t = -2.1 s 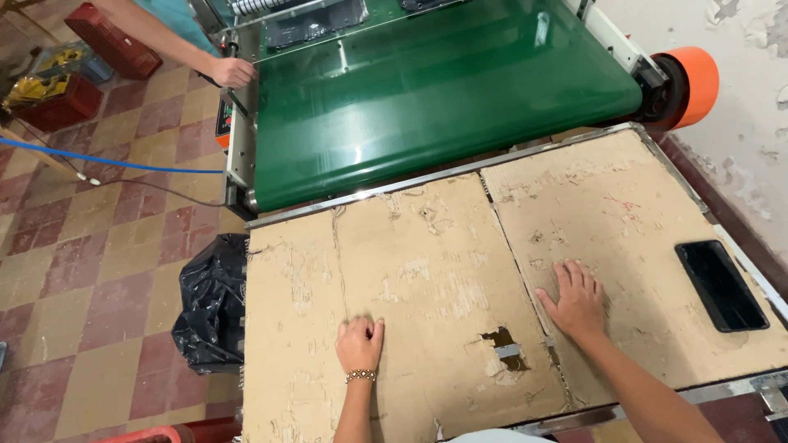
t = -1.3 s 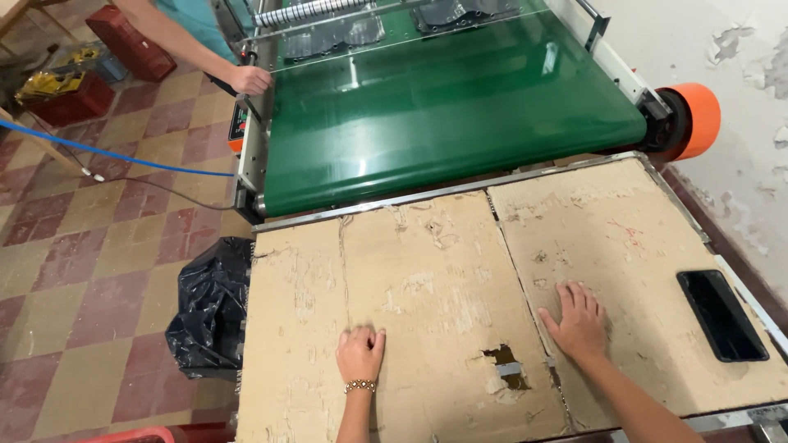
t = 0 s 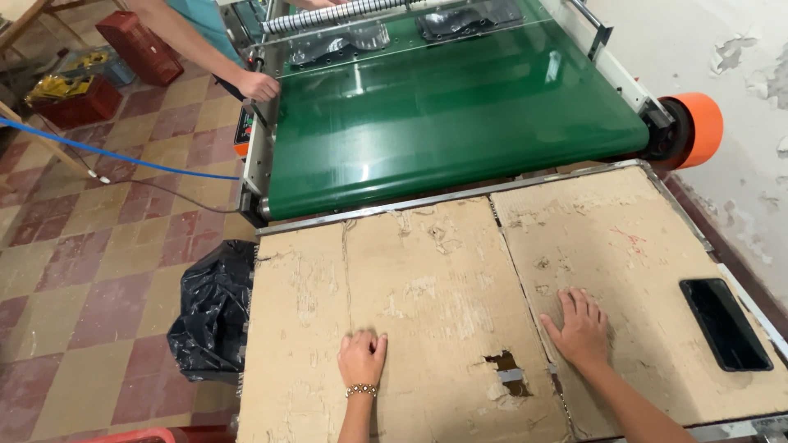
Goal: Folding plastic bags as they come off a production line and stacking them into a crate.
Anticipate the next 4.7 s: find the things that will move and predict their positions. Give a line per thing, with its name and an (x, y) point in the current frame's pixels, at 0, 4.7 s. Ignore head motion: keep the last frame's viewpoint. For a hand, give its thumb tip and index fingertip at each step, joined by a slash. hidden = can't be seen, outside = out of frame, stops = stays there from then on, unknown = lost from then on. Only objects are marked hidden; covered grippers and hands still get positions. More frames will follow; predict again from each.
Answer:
right hand: (543, 316)/(561, 292) (476, 345)/(475, 347)

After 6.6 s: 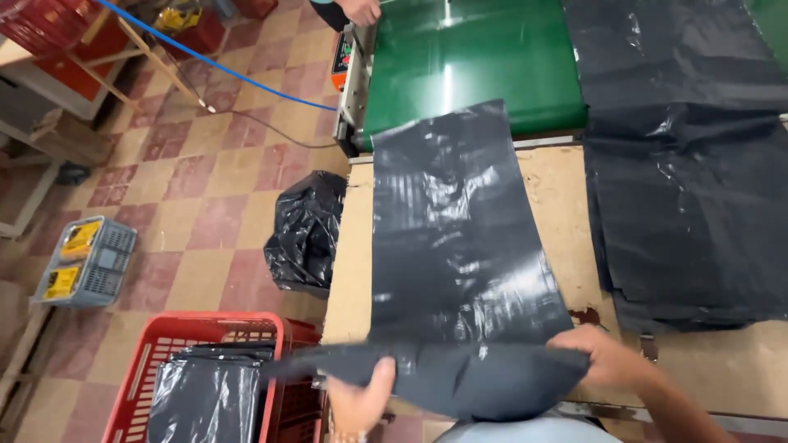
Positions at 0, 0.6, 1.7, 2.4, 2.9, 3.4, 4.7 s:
stack of black plastic bags: (458, 265) (455, 195) (463, 229) (446, 222) (460, 286) (462, 284) (488, 307)
left hand: (389, 353)/(363, 351) (390, 297)/(368, 302) (474, 266)/(453, 238) (397, 226)/(430, 232) (392, 252)/(387, 251) (467, 273)/(453, 244) (430, 302)/(420, 305)
right hand: (548, 367)/(544, 363) (534, 224)/(537, 232) (522, 188)/(545, 179) (495, 194)/(504, 178) (547, 301)/(542, 303) (453, 288)/(458, 249) (526, 338)/(516, 343)

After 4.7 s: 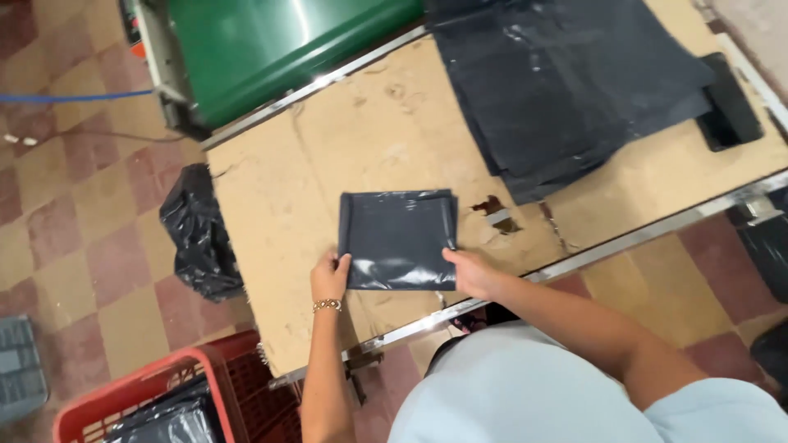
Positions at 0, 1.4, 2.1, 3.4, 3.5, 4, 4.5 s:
stack of black plastic bags: (398, 240) (389, 256) stops
stack of black plastic bags: (560, 74) (556, 11) outside outside outside outside outside
left hand: (349, 257)/(341, 264) (492, 150)/(479, 156) (505, 151)/(484, 149) (596, 112)/(598, 94) (594, 107)/(595, 90) (592, 72)/(593, 55) (594, 84)/(596, 62)
right hand: (444, 250)/(439, 258) (644, 55)/(656, 43) outside/(637, 0) (686, 55)/(668, 78) (670, 88)/(676, 82) (627, 94)/(647, 78) (605, 104)/(609, 98)

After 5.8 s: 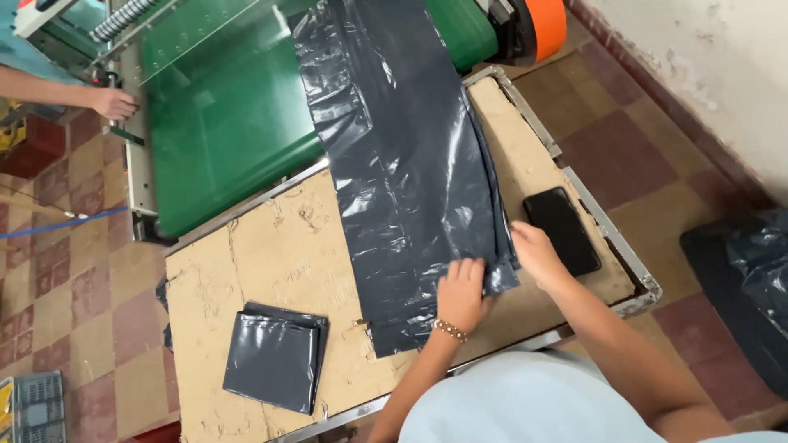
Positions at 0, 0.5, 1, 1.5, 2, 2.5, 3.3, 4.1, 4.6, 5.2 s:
stack of black plastic bags: (400, 172) (395, 169) (374, 205) (404, 337) (401, 201) (407, 203) (421, 246) (405, 249) (412, 246) (408, 242)
left hand: (487, 299)/(482, 264) (392, 293)/(366, 273) (345, 348)/(335, 326) outside (330, 266)/(341, 265) (363, 303)/(360, 309) (361, 337)/(355, 332) (377, 298)/(358, 283) (385, 234)/(367, 212) (368, 216)/(380, 215)
right hand: (504, 230)/(501, 237) (469, 215)/(489, 205) (471, 230)/(464, 213) (597, 357)/(588, 345) (437, 110)/(448, 109) (494, 249)/(513, 229) (517, 276)/(517, 253) (431, 264)/(436, 240) (413, 201)/(406, 184) (434, 165)/(462, 140)

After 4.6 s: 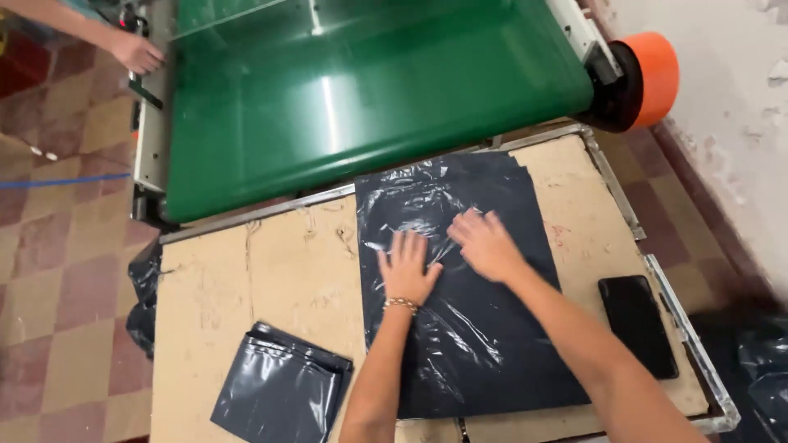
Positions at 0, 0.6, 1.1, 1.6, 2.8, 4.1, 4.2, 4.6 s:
stack of black plastic bags: (465, 285) (459, 279) (454, 287) (453, 343) (467, 355) (530, 362) (536, 365) (519, 386)
left hand: (440, 266)/(424, 238) (424, 242)/(435, 243) (389, 235)/(421, 242) (320, 301)/(363, 289) (402, 441)/(389, 419) (470, 323)/(456, 327) (486, 323)/(464, 316) (470, 405)/(461, 392)
right hand: (473, 236)/(469, 216) (504, 202)/(536, 182) (481, 216)/(507, 196) (532, 344)/(529, 344) (572, 413)/(554, 412) (571, 394)/(562, 399) (587, 415)/(587, 407) (575, 380)/(568, 382)

